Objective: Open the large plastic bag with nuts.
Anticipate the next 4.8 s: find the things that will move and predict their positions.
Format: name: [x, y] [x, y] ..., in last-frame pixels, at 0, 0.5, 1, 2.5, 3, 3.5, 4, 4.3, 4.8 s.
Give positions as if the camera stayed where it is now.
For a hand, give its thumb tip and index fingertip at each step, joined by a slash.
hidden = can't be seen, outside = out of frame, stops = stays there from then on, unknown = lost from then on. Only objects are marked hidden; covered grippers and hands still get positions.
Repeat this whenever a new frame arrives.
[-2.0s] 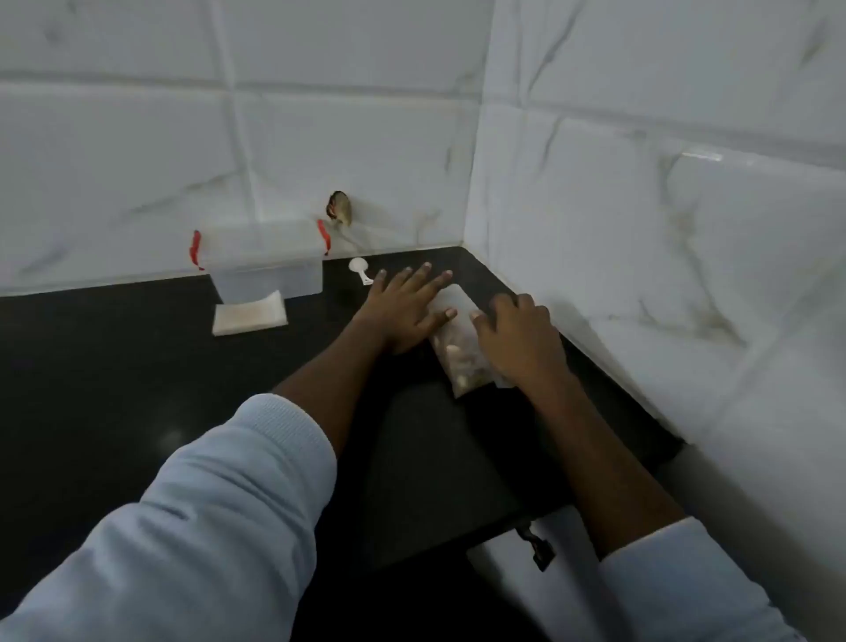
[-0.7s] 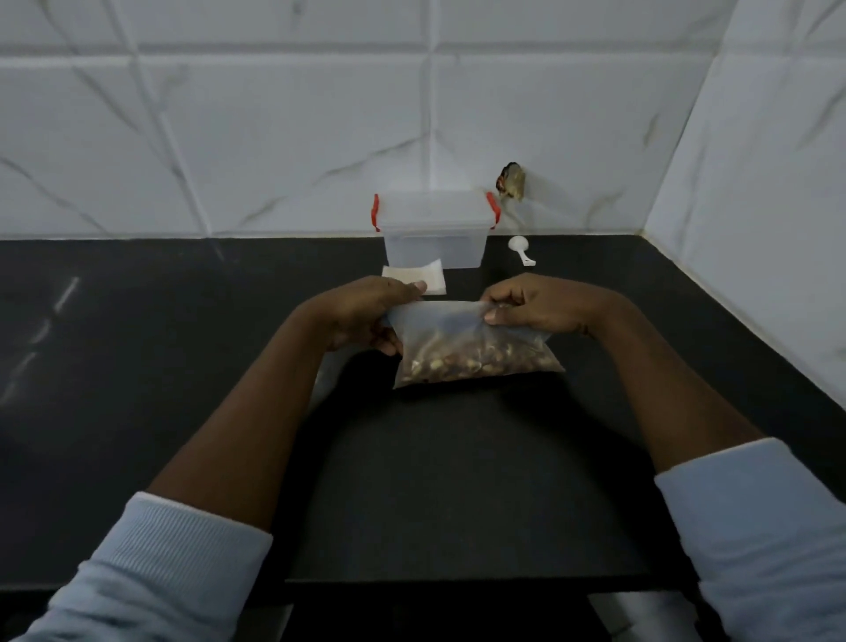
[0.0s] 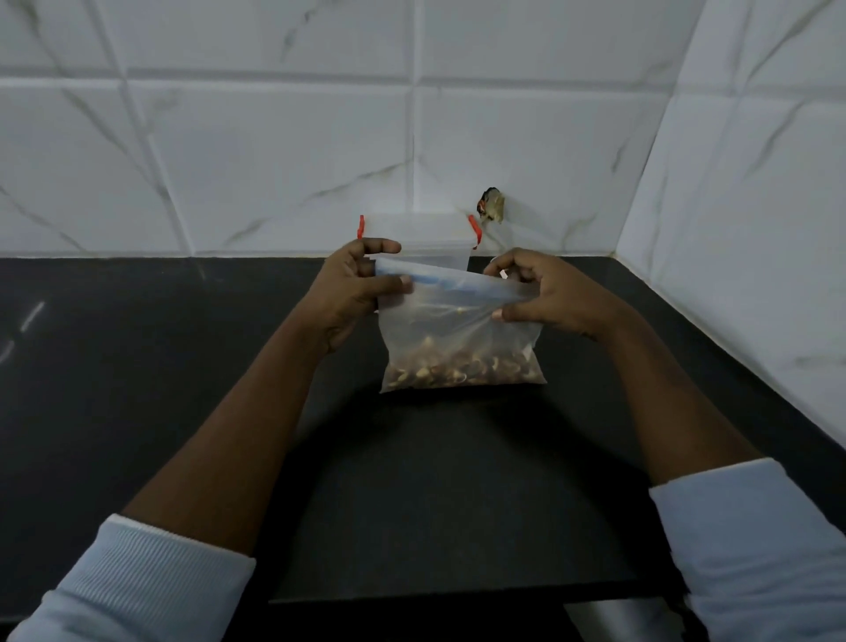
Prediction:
clear zip bag of nuts: [460, 331] [458, 321] [464, 325] [494, 334] [494, 335] [495, 335] [494, 314] [487, 313] [482, 318]
left hand: [410, 288]/[399, 254] [403, 266]/[392, 231] [478, 260]/[471, 254] [490, 249]/[491, 260] [490, 256]/[496, 266] [499, 253]/[513, 261] [460, 232]/[457, 243] [417, 228]/[405, 234] [405, 250]/[411, 243]
right hand: [492, 317]/[487, 281] [499, 268]/[491, 246] [505, 249]/[498, 247] [508, 241]/[499, 264] [504, 247]/[497, 270] [506, 247]/[498, 270] [560, 237]/[569, 253] [580, 263]/[602, 275] [580, 280]/[574, 275]

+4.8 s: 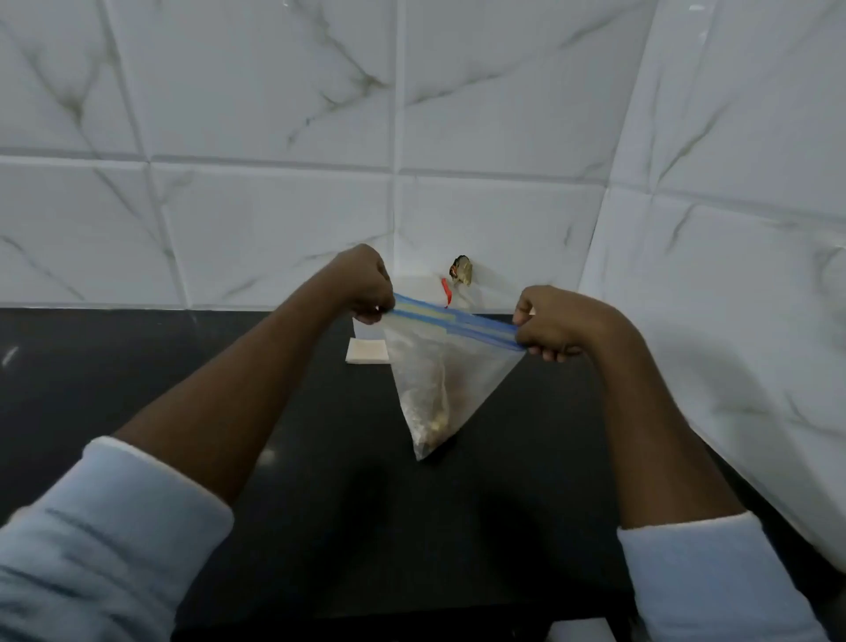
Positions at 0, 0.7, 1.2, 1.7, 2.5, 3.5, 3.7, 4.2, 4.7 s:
left hand: [379, 312]/[385, 306] [390, 289]/[378, 306] [425, 314]/[427, 310] [419, 324]/[422, 318] [385, 321]/[385, 304] [381, 335]/[374, 329] [398, 330]/[392, 338] [414, 335]/[416, 338] [373, 340]/[381, 329]
right hand: [523, 340]/[518, 335] [466, 320]/[469, 306] [469, 299]/[470, 306] [467, 329]/[470, 317] [481, 332]/[485, 323] [508, 328]/[503, 332] [474, 338]/[479, 335] [457, 349]/[477, 320] [496, 354]/[494, 341]

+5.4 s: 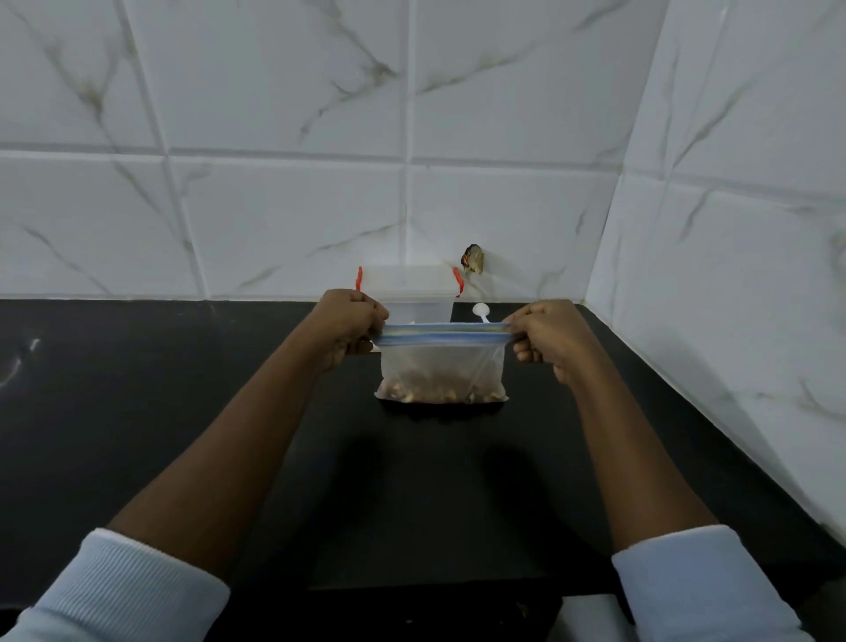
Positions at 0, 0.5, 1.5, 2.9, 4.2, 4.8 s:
clear zip bag of nuts: [443, 364] [446, 361] [411, 364] [442, 365] [440, 360] [437, 355]
left hand: [373, 332]/[384, 319] [405, 318]/[398, 317] [390, 324]/[396, 323] [459, 299]/[458, 299] [401, 331]/[410, 330] [389, 308]/[395, 315]
right hand: [516, 328]/[507, 330] [502, 316]/[501, 319] [418, 351]/[421, 353] [489, 350]/[503, 360] [483, 336]/[481, 331] [481, 319]/[480, 325]

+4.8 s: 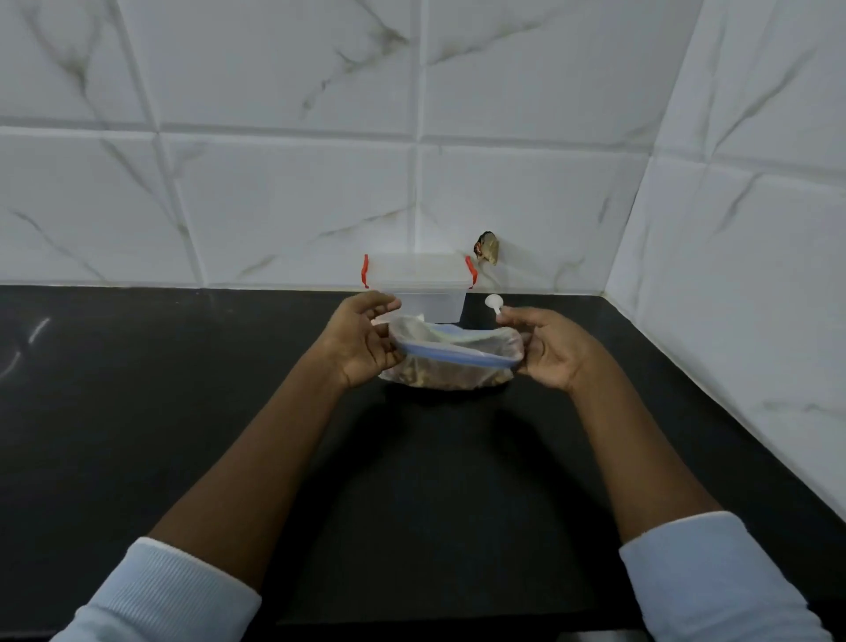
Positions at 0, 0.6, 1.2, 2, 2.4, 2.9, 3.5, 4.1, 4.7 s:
left hand: [398, 303]/[404, 310] [405, 322]/[404, 319] [431, 319]/[429, 310] [419, 305]/[417, 294] [410, 324]/[405, 334] [415, 329]/[413, 324] [392, 321]/[397, 316] [393, 324]/[402, 325] [399, 332]/[403, 332]
right hand: [498, 316]/[496, 322] [508, 321]/[503, 325] [500, 336]/[486, 315] [520, 308]/[517, 304] [514, 339]/[513, 347] [499, 339]/[504, 325] [490, 332]/[487, 333] [486, 350]/[485, 336] [493, 353]/[486, 339]

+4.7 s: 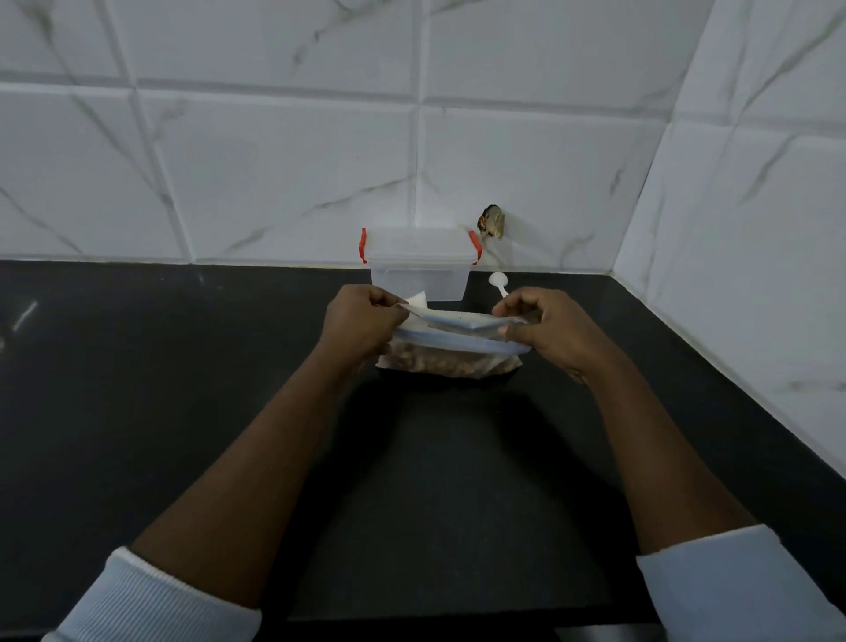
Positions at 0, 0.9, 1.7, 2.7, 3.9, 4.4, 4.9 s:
clear zip bag of nuts: [453, 344] [457, 340] [482, 340] [461, 343] [453, 342] [458, 352] [456, 351]
left hand: [401, 308]/[405, 307] [416, 305]/[414, 303] [464, 343]/[462, 331] [409, 306]/[404, 318] [398, 321]/[413, 317] [412, 332]/[417, 337] [431, 336]/[420, 331]
right hand: [502, 330]/[494, 316] [489, 314]/[489, 285] [527, 335]/[501, 327] [519, 317]/[517, 327] [492, 329]/[487, 332] [503, 332]/[489, 337] [492, 323]/[493, 330]

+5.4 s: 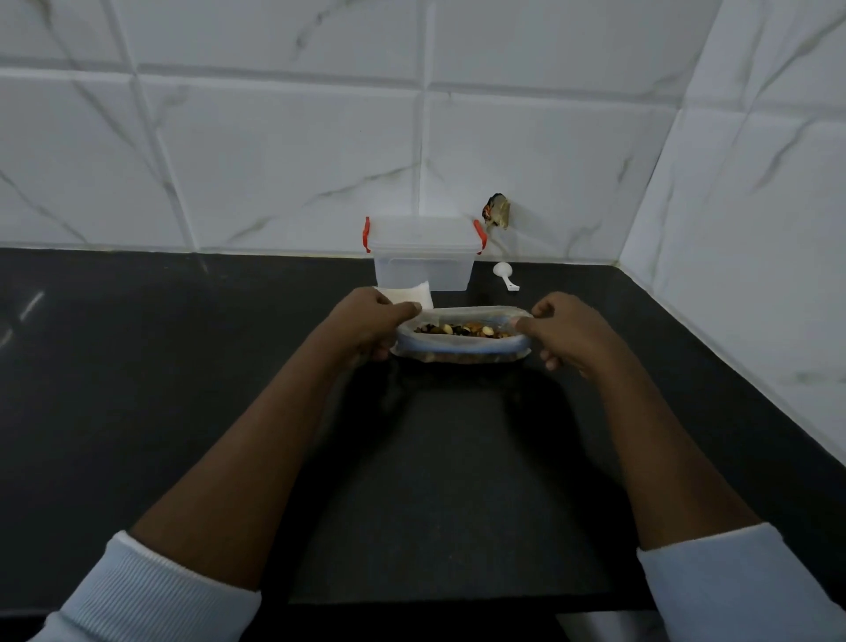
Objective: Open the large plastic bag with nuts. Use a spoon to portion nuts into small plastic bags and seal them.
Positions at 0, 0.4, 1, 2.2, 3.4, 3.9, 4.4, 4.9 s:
clear zip bag of nuts: [463, 336] [465, 335] [462, 339] [489, 345] stops
small white plastic spoon: [506, 275] [506, 275] [506, 275] [506, 275] [497, 268] [485, 271] [504, 307] [509, 318]
left hand: [417, 309]/[400, 320] [409, 335]/[399, 321] [412, 329]/[409, 318] [456, 329]/[450, 337] [452, 298]/[450, 314] [455, 303]/[453, 318] [458, 309]/[457, 316] [455, 308]/[456, 311]
right hand: [520, 320]/[529, 321] [528, 332]/[535, 310] [524, 307]/[549, 304] [527, 331]/[532, 307] [510, 288]/[511, 276] [511, 257]/[511, 272] [514, 300]/[511, 301] [520, 298]/[518, 308]

